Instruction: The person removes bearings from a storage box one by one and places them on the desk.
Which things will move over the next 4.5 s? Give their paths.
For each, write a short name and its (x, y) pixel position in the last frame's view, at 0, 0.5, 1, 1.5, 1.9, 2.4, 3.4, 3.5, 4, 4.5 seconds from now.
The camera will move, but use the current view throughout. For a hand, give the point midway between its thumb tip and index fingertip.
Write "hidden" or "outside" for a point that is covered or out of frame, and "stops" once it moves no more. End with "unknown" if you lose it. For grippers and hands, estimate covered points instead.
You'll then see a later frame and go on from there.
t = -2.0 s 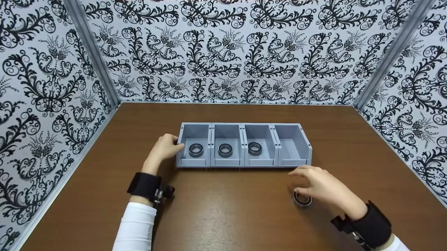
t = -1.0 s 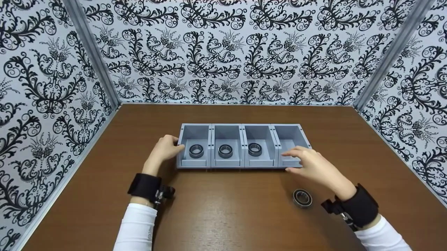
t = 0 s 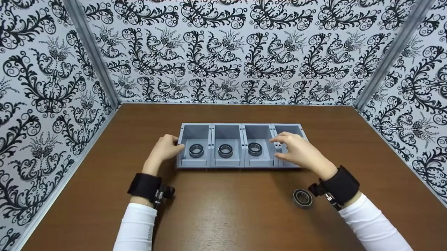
right hand: (274, 150) (270, 146) (265, 145) (260, 143) (257, 144) (254, 146) (257, 152) stops

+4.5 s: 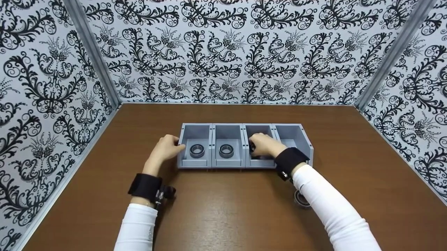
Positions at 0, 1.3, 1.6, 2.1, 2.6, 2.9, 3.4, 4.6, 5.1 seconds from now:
metal ball bearing: (254, 147) (254, 146) (255, 146) (256, 144) (256, 143) (257, 142) (258, 139) (258, 135) (259, 135)
right hand: (255, 154) (256, 153) (257, 151) (255, 150) (256, 148) (255, 146) (255, 144) (255, 140) (256, 139)

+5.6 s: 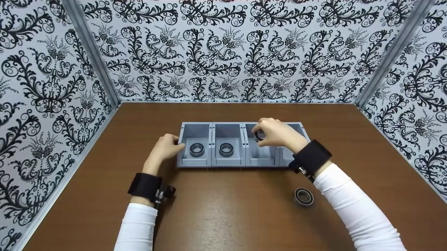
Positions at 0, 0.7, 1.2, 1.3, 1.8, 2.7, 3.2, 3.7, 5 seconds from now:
metal ball bearing: (261, 135) (261, 138) (261, 141) (261, 141) (263, 145) (266, 153) (267, 159) (267, 165) (268, 181)
right hand: (257, 140) (258, 143) (258, 146) (258, 147) (260, 148) (264, 157) (264, 162) (265, 169) (265, 185)

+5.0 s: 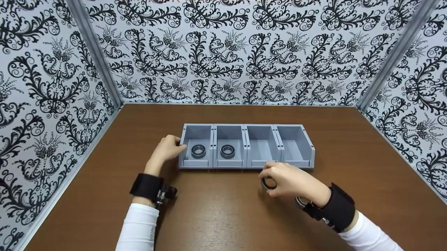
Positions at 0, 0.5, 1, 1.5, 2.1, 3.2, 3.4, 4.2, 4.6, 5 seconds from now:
metal ball bearing: (269, 183) (269, 188) (268, 195) (268, 198) stops
right hand: (267, 187) (267, 194) (266, 200) (265, 203) (264, 203) (264, 203) (264, 203) (265, 200) (269, 192) (277, 182)

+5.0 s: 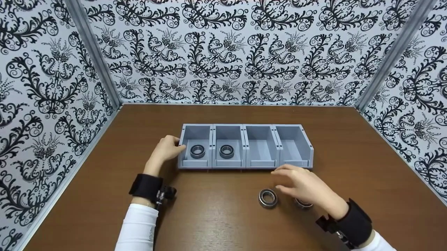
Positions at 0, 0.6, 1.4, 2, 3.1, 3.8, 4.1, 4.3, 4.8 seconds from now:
right hand: (276, 182) (287, 169) (308, 155) (314, 153) (308, 154) (306, 151) stops

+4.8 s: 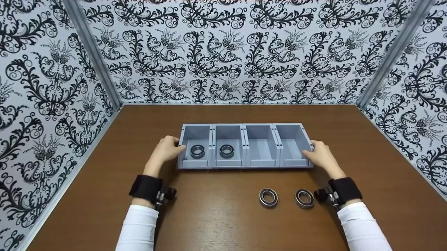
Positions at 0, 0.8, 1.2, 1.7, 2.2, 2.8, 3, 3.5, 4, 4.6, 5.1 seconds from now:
left hand: (184, 151) (184, 151) (185, 147) (185, 147) (184, 145) (183, 147) (184, 146) (187, 145) (194, 138) (205, 137) (219, 136)

